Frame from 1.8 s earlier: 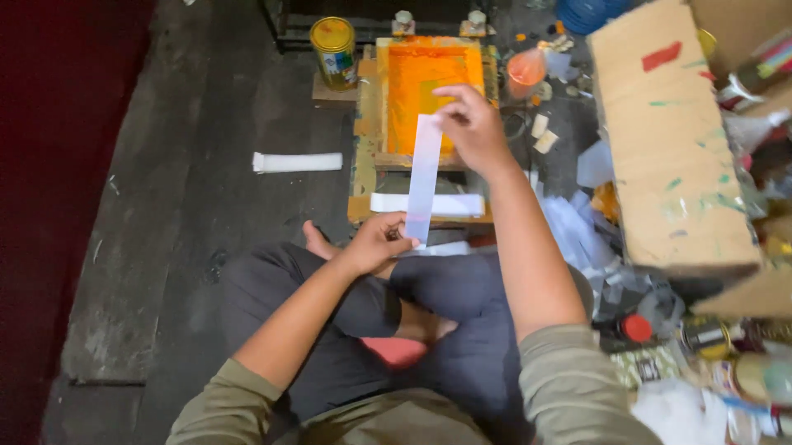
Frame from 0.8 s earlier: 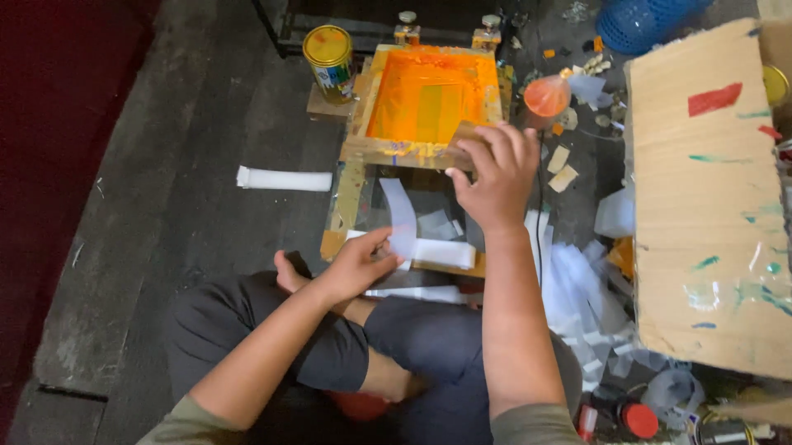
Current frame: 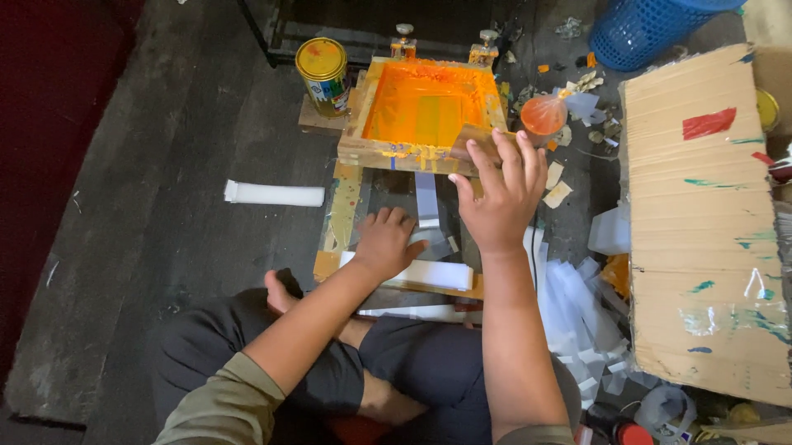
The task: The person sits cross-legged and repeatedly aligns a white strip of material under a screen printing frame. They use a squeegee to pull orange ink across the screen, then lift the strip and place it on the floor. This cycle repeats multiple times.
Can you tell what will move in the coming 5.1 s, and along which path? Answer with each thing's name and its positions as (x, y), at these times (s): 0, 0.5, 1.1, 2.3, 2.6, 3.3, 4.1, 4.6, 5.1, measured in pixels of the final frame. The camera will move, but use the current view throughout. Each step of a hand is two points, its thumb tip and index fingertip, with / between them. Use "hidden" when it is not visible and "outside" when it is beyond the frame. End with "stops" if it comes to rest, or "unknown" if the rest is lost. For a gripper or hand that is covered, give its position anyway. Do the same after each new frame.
translucent white strip: (426, 198) (417, 199) (404, 228) stops
wooden screen printing frame with orange ink: (424, 111) (426, 115) (422, 128) (425, 147) stops
small wooden squeegee: (476, 146) (475, 151) (470, 174) (459, 204) (443, 122) (414, 202) (417, 133) (416, 148) (407, 202)
left hand: (424, 245)/(412, 223) (427, 250)/(412, 221) (406, 279)/(409, 243) (342, 219)/(334, 201) (364, 213)/(358, 186) (355, 221)/(352, 195) (356, 221)/(352, 196) (363, 207)/(357, 182) (351, 233)/(349, 208)
right hand: (454, 170)/(470, 147) (454, 177)/(470, 151) (449, 199)/(459, 167) (464, 220)/(451, 205) (454, 136)/(442, 126) (411, 204)/(406, 197) (425, 143)/(422, 148) (418, 160)/(414, 128) (408, 214)/(405, 210)

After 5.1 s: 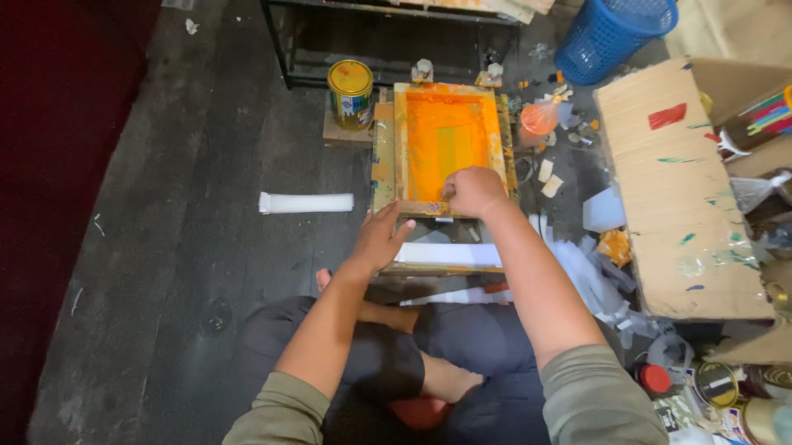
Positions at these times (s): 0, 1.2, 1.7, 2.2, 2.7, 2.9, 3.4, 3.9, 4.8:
small wooden squeegee: (453, 193) (443, 169) (448, 206) (447, 181) (438, 157) (440, 170) (446, 197) (443, 138) (446, 202)
left hand: (414, 220)/(400, 202) (416, 205)/(404, 186) (415, 224)/(403, 206) (415, 207)/(404, 187) (413, 200)/(403, 186) (411, 204)/(402, 187) (411, 214)/(401, 193) (414, 205)/(401, 183) (410, 221)/(395, 201)
right hand: (456, 202)/(451, 200) (445, 179)/(437, 156) (448, 223)/(441, 195) (453, 185)/(445, 185) (439, 158)/(437, 154) (442, 186)/(438, 168) (443, 204)/(439, 195) (442, 141)/(443, 144) (449, 213)/(441, 206)

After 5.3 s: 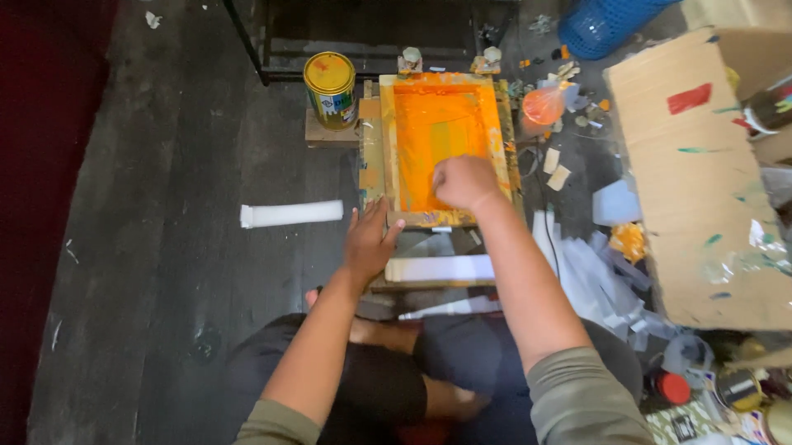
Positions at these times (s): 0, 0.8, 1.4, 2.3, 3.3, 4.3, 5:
small wooden squeegee: (442, 182) (443, 187) (444, 207) (438, 194) (437, 153) (440, 213) (438, 167)
left hand: (403, 219)/(385, 199) (403, 223)/(385, 203) (406, 237)/(385, 213) (401, 221)/(385, 201) (403, 210)/(384, 189) (399, 233)/(387, 215) (398, 208)/(387, 193)
right hand: (444, 186)/(438, 187) (446, 204)/(437, 183) (448, 218)/(436, 207) (444, 214)/(429, 187) (440, 153)/(430, 144) (448, 226)/(431, 196) (441, 170)/(432, 153)

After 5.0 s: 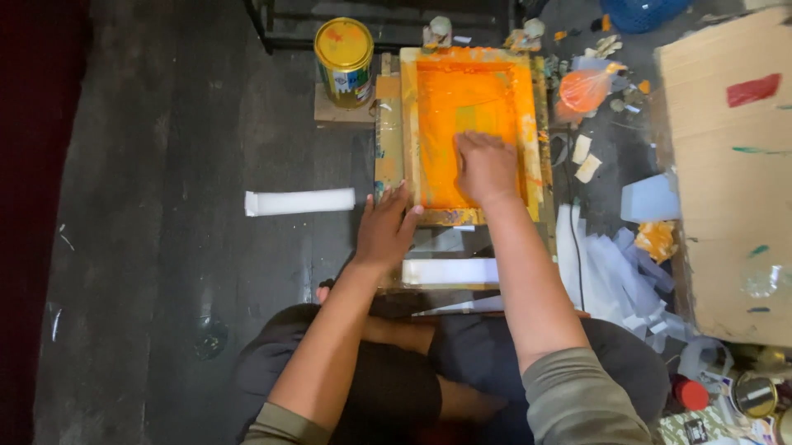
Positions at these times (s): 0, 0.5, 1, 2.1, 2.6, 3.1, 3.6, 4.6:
small wooden squeegee: (464, 158) (468, 212) (473, 172) (464, 213) (458, 155) (462, 189) (471, 180) (465, 206)
left hand: (422, 207)/(408, 187) (422, 233)/(408, 209) (421, 220)/(407, 195) (424, 230)/(407, 201) (423, 210)/(406, 187) (420, 217)/(404, 191) (423, 222)/(406, 196) (431, 234)/(408, 204)
right hand: (468, 161)/(458, 142) (476, 231)/(467, 221) (477, 181)/(467, 173) (472, 225)/(452, 197) (460, 155)/(452, 141) (465, 212)/(462, 194) (476, 192)/(464, 185) (474, 221)/(456, 201)

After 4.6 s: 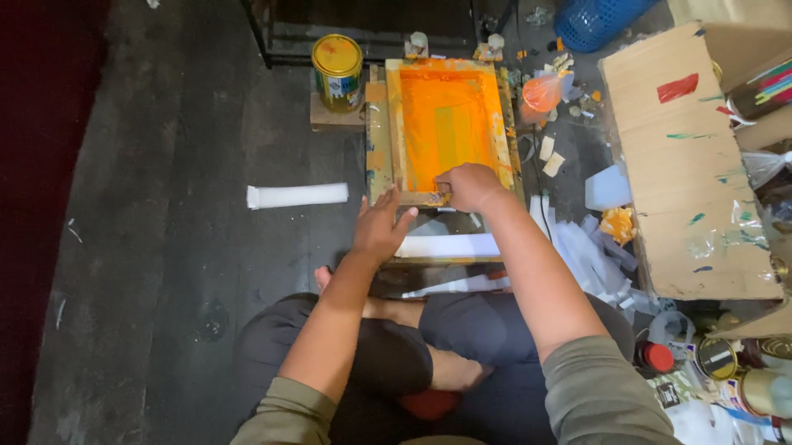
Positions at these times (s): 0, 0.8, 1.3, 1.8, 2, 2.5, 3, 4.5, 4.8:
translucent white strip: (445, 210) (445, 210) (445, 210) (445, 210) (445, 210) (445, 210) (445, 210) (429, 234) (435, 230)
wooden screen printing frame with orange ink: (447, 131) (447, 131) (447, 131) (447, 131) (447, 131) (449, 135) (462, 123) (466, 135) (463, 130)
small wooden squeegee: (447, 188) (433, 143) (483, 197) (508, 187) (511, 187) (511, 186) (534, 165) (515, 186) (514, 181)
left hand: (418, 207)/(397, 186) (411, 183)/(394, 170) (418, 214)/(401, 193) (411, 240)/(396, 216) (402, 225)/(391, 206) (406, 223)/(401, 212) (454, 250)/(456, 240) (381, 228)/(388, 224) (388, 226)/(390, 222)
right hand: (455, 199)/(439, 184) (440, 159)/(427, 131) (491, 201)/(472, 187) (509, 199)/(499, 171) (499, 205)/(493, 173) (482, 209)/(489, 171) (493, 189)/(503, 166) (485, 207)/(491, 170) (481, 217)/(471, 175)

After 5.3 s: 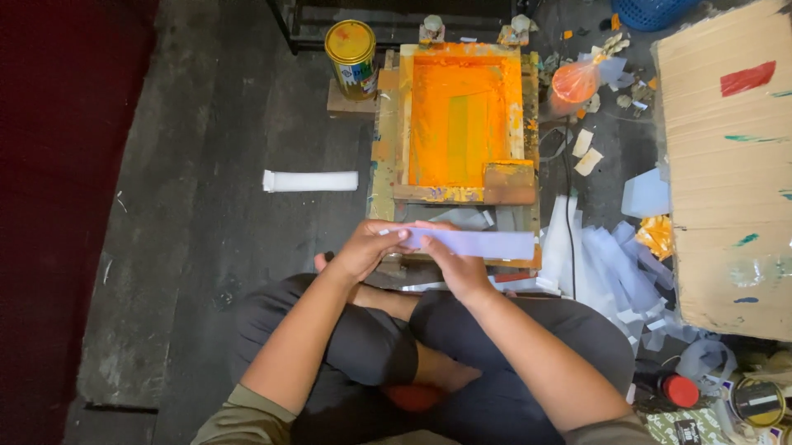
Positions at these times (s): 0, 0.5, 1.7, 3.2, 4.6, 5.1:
translucent white strip: (462, 242) (441, 218) (373, 225) (418, 199) (435, 201) (452, 212)
left hand: (408, 233)/(413, 224) (394, 215)/(394, 212) (407, 228)/(414, 215) (349, 196)/(348, 190) (372, 209)/(368, 192) (387, 218)/(378, 201)
right hand: (422, 240)/(419, 223) (460, 213)/(462, 203) (433, 234)/(426, 224) (479, 206)/(477, 200) (490, 200)/(504, 180) (458, 218)/(459, 191)

